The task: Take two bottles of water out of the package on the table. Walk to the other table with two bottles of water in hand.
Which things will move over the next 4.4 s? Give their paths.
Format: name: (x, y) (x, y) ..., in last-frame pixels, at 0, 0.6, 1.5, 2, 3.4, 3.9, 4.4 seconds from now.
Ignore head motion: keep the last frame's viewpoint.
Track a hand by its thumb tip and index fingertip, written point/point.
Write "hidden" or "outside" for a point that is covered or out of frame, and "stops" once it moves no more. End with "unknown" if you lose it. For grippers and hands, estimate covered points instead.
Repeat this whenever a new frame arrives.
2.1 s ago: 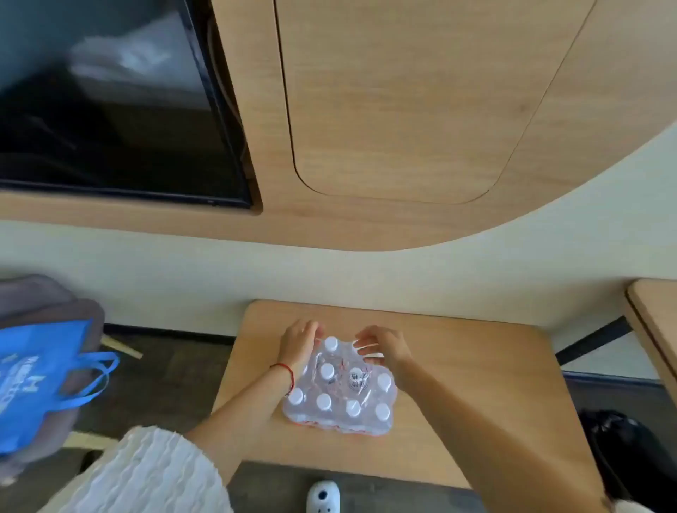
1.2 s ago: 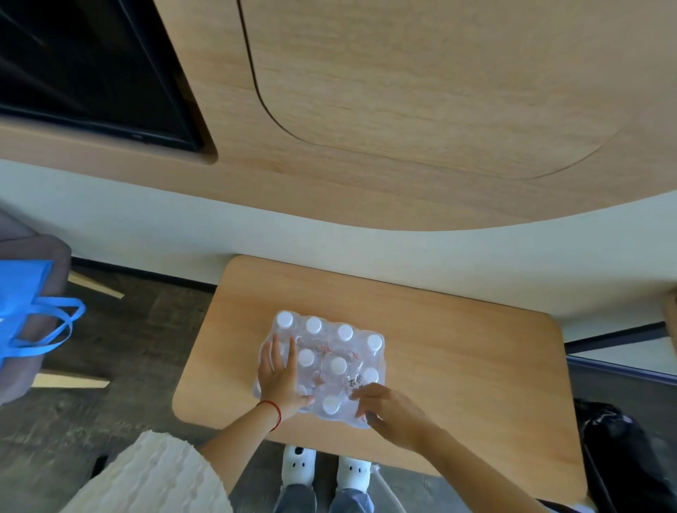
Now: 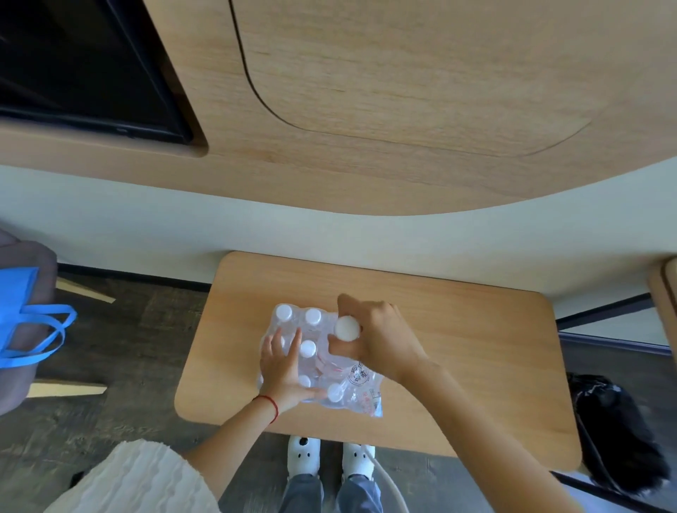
clear water bottle with red label: (338, 354) (280, 340) (271, 333) (359, 323) outside outside outside
clear water bottle with red label: hidden hidden (334, 342) (510, 413) hidden hidden outside
left hand: (331, 389)/(299, 322) (309, 366)/(296, 325) (302, 358)/(290, 314) (391, 368)/(383, 326) outside outside outside
right hand: (332, 341)/(350, 325) (315, 291)/(310, 286) (331, 331)/(341, 312) (586, 335)/(544, 337) unknown

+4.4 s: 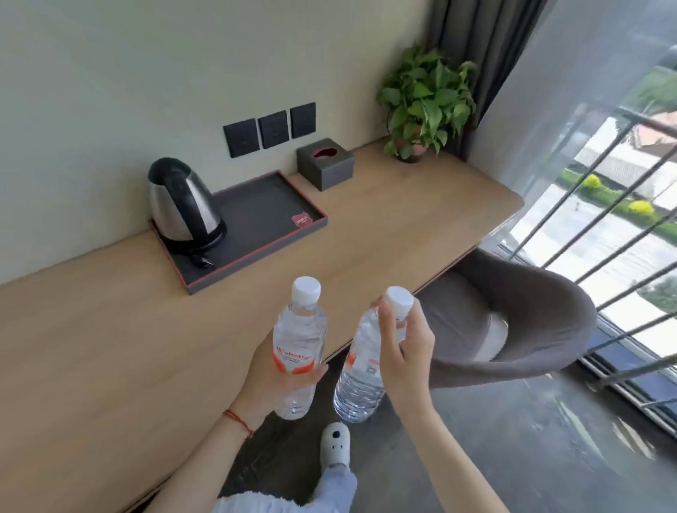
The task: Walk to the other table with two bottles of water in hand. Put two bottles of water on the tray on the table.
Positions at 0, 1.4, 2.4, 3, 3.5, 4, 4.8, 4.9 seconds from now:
clear water bottle with red label: (298, 349) (319, 232) (318, 237) (313, 239) (284, 196) (236, 157) (239, 154) (241, 155)
clear water bottle with red label: (369, 358) (347, 224) (259, 153) stops
left hand: (324, 371)/(312, 339) (341, 225)/(306, 208) (326, 228)/(317, 227) (332, 230)/(320, 223) (280, 174)/(271, 184) (232, 137)/(220, 148) (236, 140)/(224, 132) (233, 139)/(229, 131)
right hand: (386, 302)/(377, 308) (338, 215)/(344, 208) (254, 134)/(248, 130) (247, 130)/(243, 130) (252, 130)/(245, 131) stops

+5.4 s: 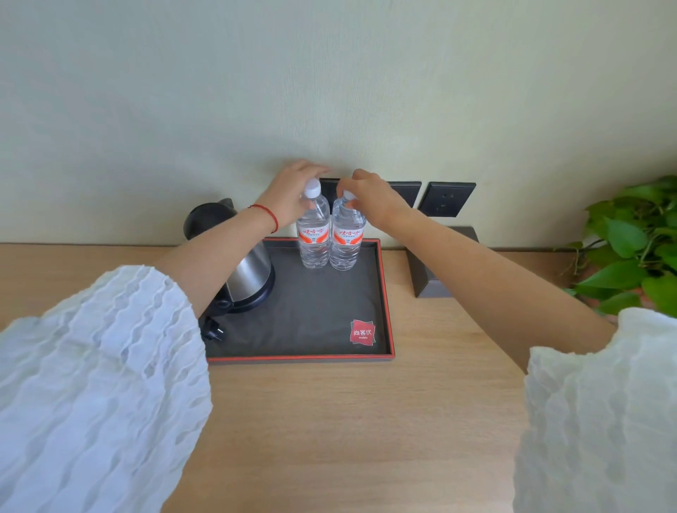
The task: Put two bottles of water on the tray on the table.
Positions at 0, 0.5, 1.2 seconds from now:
left hand: (310, 207)/(322, 174) (314, 207)/(315, 186) (292, 193)/(290, 182)
right hand: (352, 197)/(343, 196) (349, 197)/(346, 196) (357, 190)/(358, 166)

